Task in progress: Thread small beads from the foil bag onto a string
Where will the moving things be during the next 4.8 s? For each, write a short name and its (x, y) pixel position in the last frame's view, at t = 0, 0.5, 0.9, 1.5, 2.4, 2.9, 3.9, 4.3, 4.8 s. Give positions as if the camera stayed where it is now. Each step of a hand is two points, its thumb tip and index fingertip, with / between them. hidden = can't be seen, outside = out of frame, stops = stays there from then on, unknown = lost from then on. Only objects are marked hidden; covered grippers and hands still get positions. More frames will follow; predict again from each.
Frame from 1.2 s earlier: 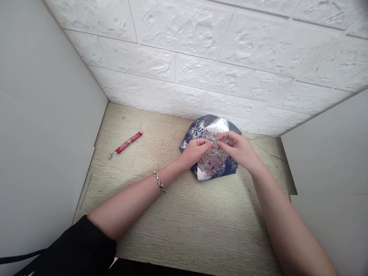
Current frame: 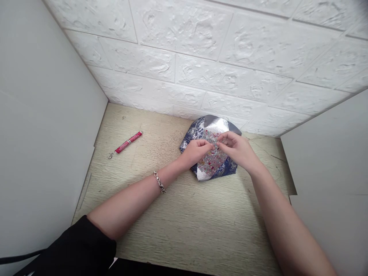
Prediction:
right hand: (217, 144)/(218, 142) (217, 145)/(217, 143) (216, 146)/(216, 143) (217, 146)/(218, 143) (216, 146)/(217, 143) (217, 145)/(218, 143) (216, 146)/(216, 144) (215, 148)/(214, 147) (215, 148)/(214, 150)

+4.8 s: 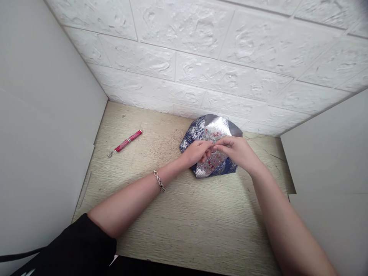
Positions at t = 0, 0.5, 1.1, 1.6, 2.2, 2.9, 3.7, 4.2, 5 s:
left hand: (213, 142)/(211, 153) (211, 141)/(211, 150) (204, 132)/(214, 148) (204, 131)/(219, 147) (216, 144)/(216, 150) (214, 141)/(216, 148) (205, 136)/(210, 141) stops
right hand: (215, 147)/(214, 149) (215, 146)/(212, 147) (215, 145)/(212, 149) (219, 146)/(215, 147) (225, 141)/(221, 143) (220, 165)/(217, 173) (216, 172)/(213, 179) (227, 162)/(224, 167) (226, 151)/(219, 152)

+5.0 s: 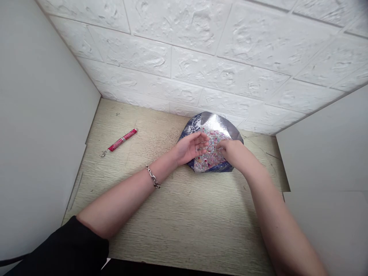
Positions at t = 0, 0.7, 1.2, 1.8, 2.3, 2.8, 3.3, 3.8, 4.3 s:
left hand: (201, 133)/(205, 137) (205, 135)/(209, 140) (211, 138)/(214, 142) (212, 143)/(213, 147) (212, 141)/(213, 146) (212, 142)/(214, 146) (206, 137)/(208, 142) (206, 136)/(211, 140) (206, 136)/(211, 140)
right hand: (223, 150)/(215, 151) (220, 147)/(219, 152) (214, 134)/(214, 136) (216, 136)/(217, 135) (215, 138)/(215, 136) (214, 138)/(215, 136) (210, 140)/(209, 139) (220, 152)/(216, 155) (223, 157)/(219, 161)

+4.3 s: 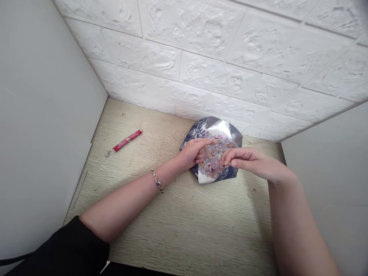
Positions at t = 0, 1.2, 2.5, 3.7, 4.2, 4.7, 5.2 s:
thin string with small beads: (213, 141) (213, 142) (219, 146) (213, 145) (218, 149) stops
left hand: (212, 140)/(216, 145) (214, 144)/(216, 142) (218, 148)/(219, 150) (214, 137)/(217, 149) (219, 149)/(214, 155) (219, 150)/(220, 148) (219, 150)/(218, 153)
right hand: (229, 163)/(225, 167) (235, 161)/(230, 164) (224, 143)/(229, 151) (217, 145)/(215, 147) (219, 148)/(216, 145) (224, 147)/(219, 144) (223, 148)/(215, 146)

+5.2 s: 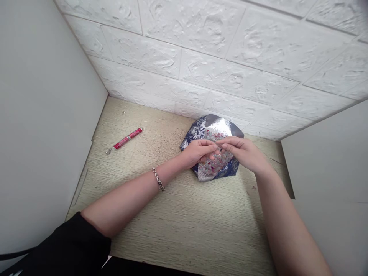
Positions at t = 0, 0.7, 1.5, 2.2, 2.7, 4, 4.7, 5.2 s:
right hand: (222, 146)/(215, 143) (221, 148)/(212, 145) (220, 147)/(212, 147) (221, 148)/(214, 146) (220, 148)/(212, 147) (220, 148)/(212, 149) (218, 148)/(211, 149) (218, 147)/(211, 146)

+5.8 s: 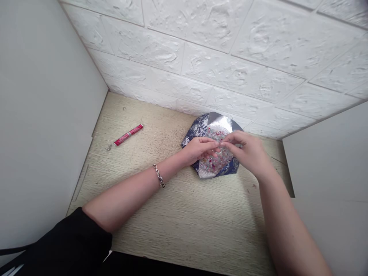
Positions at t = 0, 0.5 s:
thin string with small beads: (220, 144) (237, 134)
right hand: (224, 144)/(223, 146) (250, 125)/(252, 129)

